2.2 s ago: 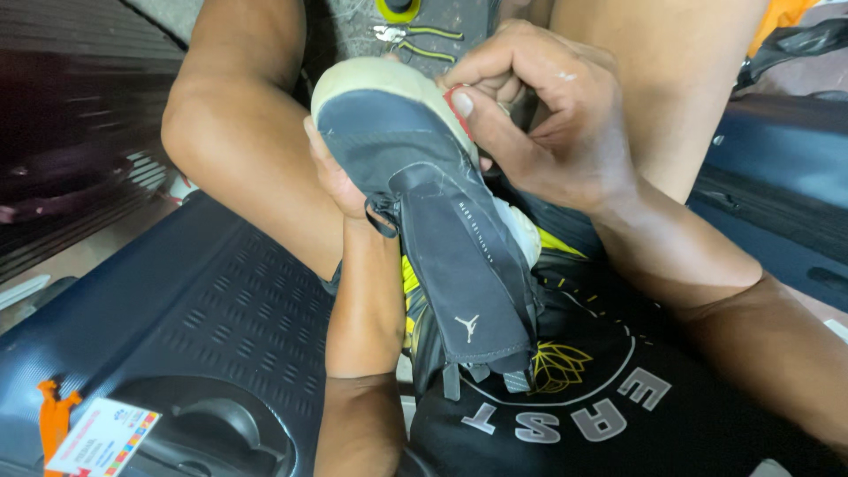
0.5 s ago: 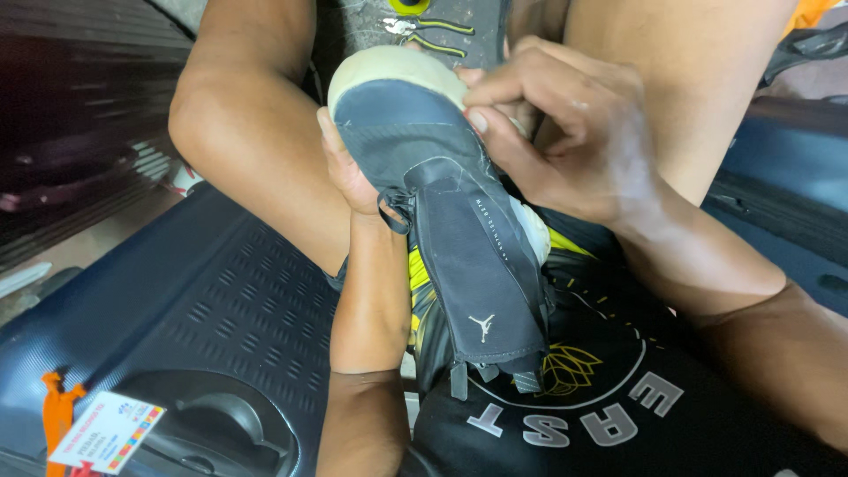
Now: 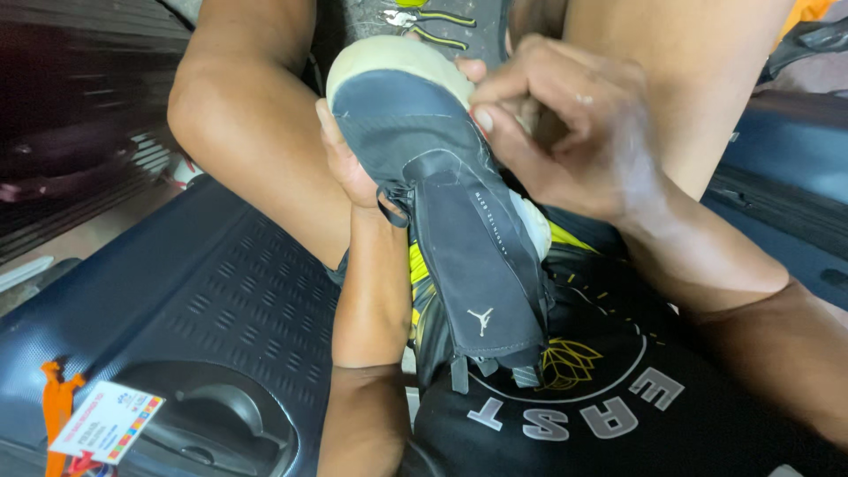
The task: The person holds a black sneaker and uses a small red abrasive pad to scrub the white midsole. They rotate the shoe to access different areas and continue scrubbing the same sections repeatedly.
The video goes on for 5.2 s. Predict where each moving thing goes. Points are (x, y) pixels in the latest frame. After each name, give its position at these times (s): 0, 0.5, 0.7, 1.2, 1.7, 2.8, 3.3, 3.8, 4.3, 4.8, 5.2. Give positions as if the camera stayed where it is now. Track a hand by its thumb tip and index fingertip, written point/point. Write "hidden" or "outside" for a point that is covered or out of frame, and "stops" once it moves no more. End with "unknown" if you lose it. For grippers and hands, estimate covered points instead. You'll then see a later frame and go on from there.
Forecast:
black sneaker with white midsole: (444, 205) (440, 213) (444, 210) (443, 211) (443, 213) (449, 209) (456, 201) (444, 211) (516, 215) (601, 227) (591, 183)
small red abrasive pad: (476, 117) (465, 94) (465, 106) (456, 98) (456, 100) hidden hidden (540, 105) (705, 104) (738, 142) (684, 123)
left hand: (310, 104)/(413, 53) (308, 108)/(395, 56) (308, 107)/(391, 50) (306, 106)/(392, 49) (307, 107)/(390, 45) (314, 101)/(420, 49) (322, 98)/(407, 63) (311, 103)/(412, 46) (406, 78)/(527, 20) outside/(647, 13) outside
right hand: (484, 113)/(487, 112) (478, 89)/(476, 85) (467, 95)/(473, 91) (473, 101)/(477, 96) (478, 100)/(479, 95) (478, 103)/(487, 104) (487, 96)/(506, 93) (517, 100)/(524, 91) (684, 133)/(718, 66) (752, 124)/(755, 115) (699, 106)/(703, 103)

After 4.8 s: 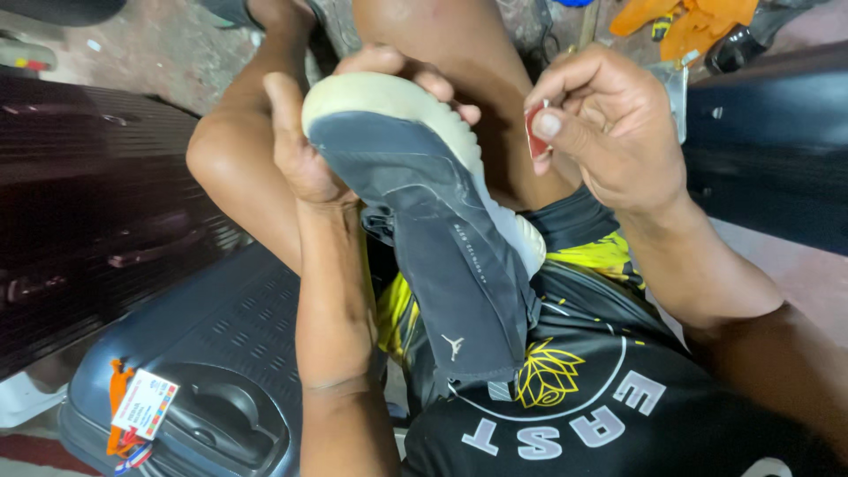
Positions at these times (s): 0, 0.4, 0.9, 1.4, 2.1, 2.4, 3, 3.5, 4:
black sneaker with white midsole: (435, 223) (426, 189) (413, 173) (412, 164) (409, 155) (404, 147) (397, 143) stops
small red abrasive pad: (537, 131) (492, 126) (465, 115) (431, 65) (458, 86) (453, 83) (435, 69) hidden hidden
left hand: (269, 74)/(384, 70) (294, 31)/(403, 39) (287, 24)/(395, 31) (286, 20)/(393, 23) (285, 12)/(391, 17) (284, 10)/(389, 13) outside/(390, 9) stops
right hand: (538, 115)/(541, 107) (498, 111)/(503, 107) (466, 97)/(473, 89) (439, 57)/(451, 54) (461, 79)/(471, 67) (459, 73)/(467, 62) (435, 59)/(445, 51) (446, 75)/(456, 62) (441, 54)/(451, 44)

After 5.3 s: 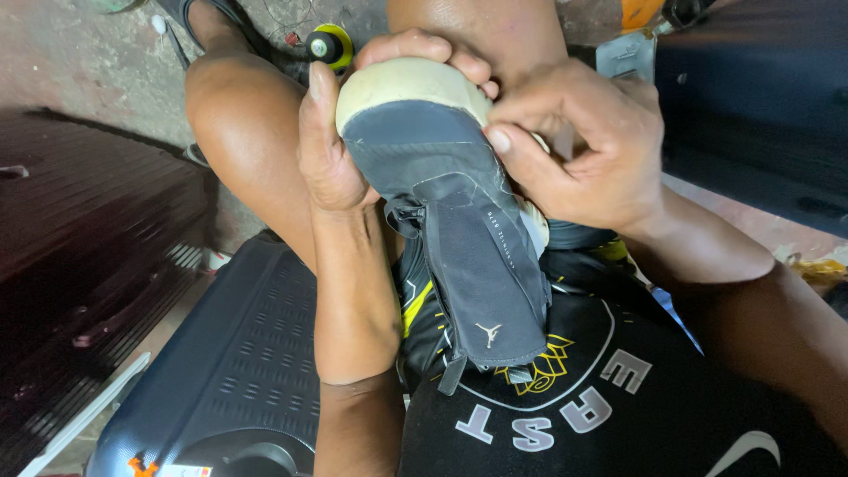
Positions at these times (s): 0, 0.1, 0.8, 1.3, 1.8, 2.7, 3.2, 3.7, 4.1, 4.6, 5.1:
black sneaker with white midsole: (453, 212) (454, 210) (448, 210) (446, 217) (444, 231) (455, 217) (451, 218) (451, 216) (448, 215) (446, 216) (442, 223)
small red abrasive pad: hidden hidden (489, 142) (483, 153) hidden hidden (507, 146) (483, 95) (482, 106) (482, 119) (481, 131)
left hand: (306, 68)/(433, 64) (306, 66)/(431, 63) (295, 70)/(425, 65) (292, 91)/(415, 84) (267, 114)/(376, 101) (302, 85)/(419, 76) (295, 89)/(415, 79) (292, 82)/(412, 71) (291, 85)/(411, 74) (289, 86)/(407, 75) (277, 91)/(391, 85)
right hand: (489, 121)/(503, 114) (488, 108)/(505, 102) (494, 135)/(507, 123) (483, 143)/(497, 135) (480, 157)/(495, 142) (467, 114)/(488, 115) (510, 140)/(520, 129) (484, 87)/(493, 81) (475, 129)/(489, 125) (484, 144)/(497, 140) (491, 124)/(499, 116)

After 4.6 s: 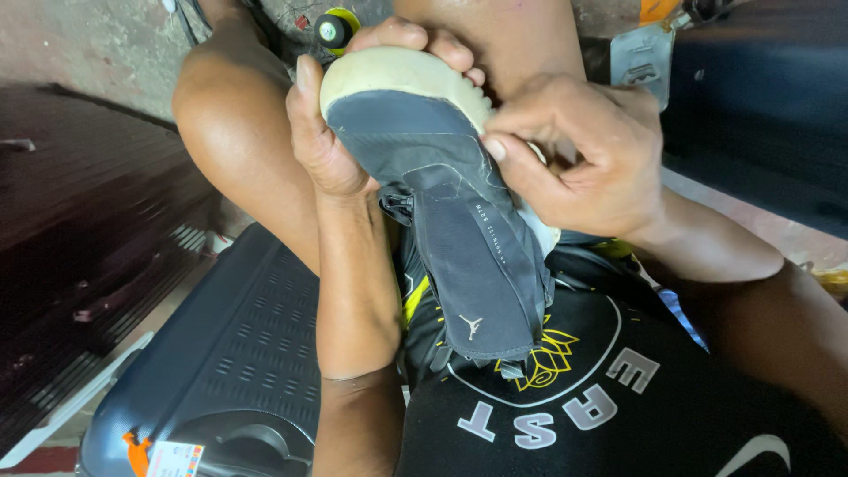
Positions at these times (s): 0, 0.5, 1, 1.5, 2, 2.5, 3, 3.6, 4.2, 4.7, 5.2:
small red abrasive pad: (487, 103) (486, 116) (475, 94) (464, 68) hidden hidden hidden hidden hidden (514, 101) (510, 121)
left hand: (294, 64)/(413, 57) (283, 70)/(396, 67) (295, 64)/(410, 58) (292, 66)/(409, 56) (298, 66)/(414, 58) (297, 65)/(417, 57) (301, 60)/(420, 52) (301, 64)/(420, 50) (314, 58)/(430, 50) (302, 58)/(421, 48) (300, 60)/(422, 47)
right hand: (489, 130)/(502, 126) (496, 109)/(505, 101) (474, 102)/(488, 105) (480, 76)/(490, 77) (473, 108)/(482, 106) (476, 113)/(489, 109) (477, 94)/(492, 98) (493, 116)/(497, 108) (493, 129)/(514, 118) (503, 99)/(506, 85) (509, 129)/(515, 93)

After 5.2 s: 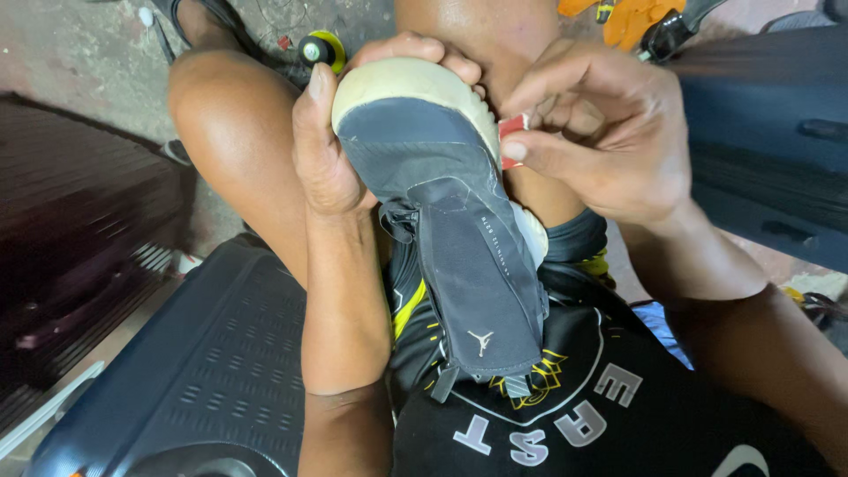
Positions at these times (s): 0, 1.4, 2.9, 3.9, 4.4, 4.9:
small red abrasive pad: (511, 136) (482, 125) (493, 142) (513, 132) (477, 108) (475, 97)
right hand: (510, 144)/(517, 111) (490, 93)/(499, 72) (489, 142)/(510, 126) (506, 133)/(530, 113) (486, 123)/(502, 94) (485, 113)/(499, 81)

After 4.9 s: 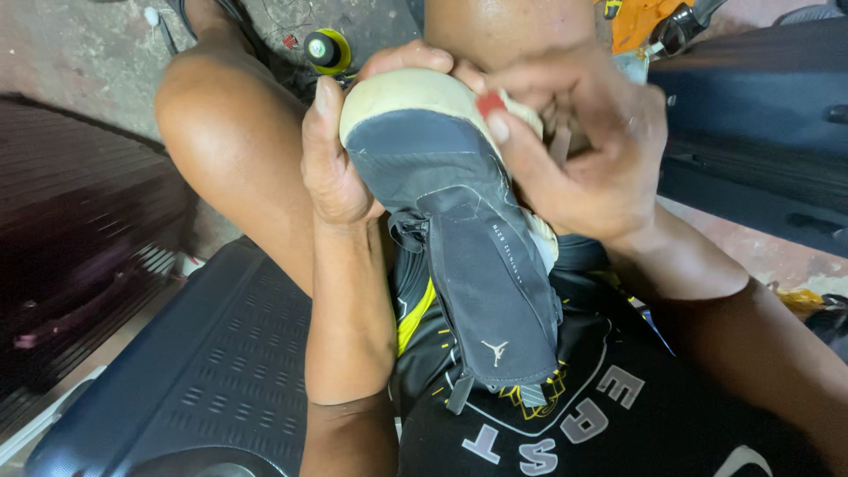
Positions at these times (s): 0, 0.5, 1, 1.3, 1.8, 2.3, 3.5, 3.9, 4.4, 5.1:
black sneaker with white midsole: (457, 225) (456, 224) (456, 223) (459, 225) (457, 225) (455, 225) (495, 209) (503, 193) (424, 249) (460, 236)
small red abrasive pad: (492, 105) (511, 158) (507, 147) (496, 99) (508, 152) (506, 153) hidden hidden (478, 146) (492, 138)
left hand: (311, 85)/(434, 76) (311, 82)/(439, 75) (310, 86)/(436, 78) (313, 83)/(433, 79) (313, 87)/(436, 77) (309, 86)/(433, 78) (379, 71)/(441, 63) (402, 67)/(445, 64) (271, 125)/(380, 105) (316, 99)/(435, 90)
right hand: (501, 121)/(517, 89) (506, 158)/(526, 133) (500, 148)/(514, 127) (506, 119)/(521, 86) (511, 159)/(523, 138) (503, 155)/(516, 133) (277, 192)/(264, 162) (197, 185)/(179, 149) (489, 144)/(498, 111) (501, 150)/(515, 125)

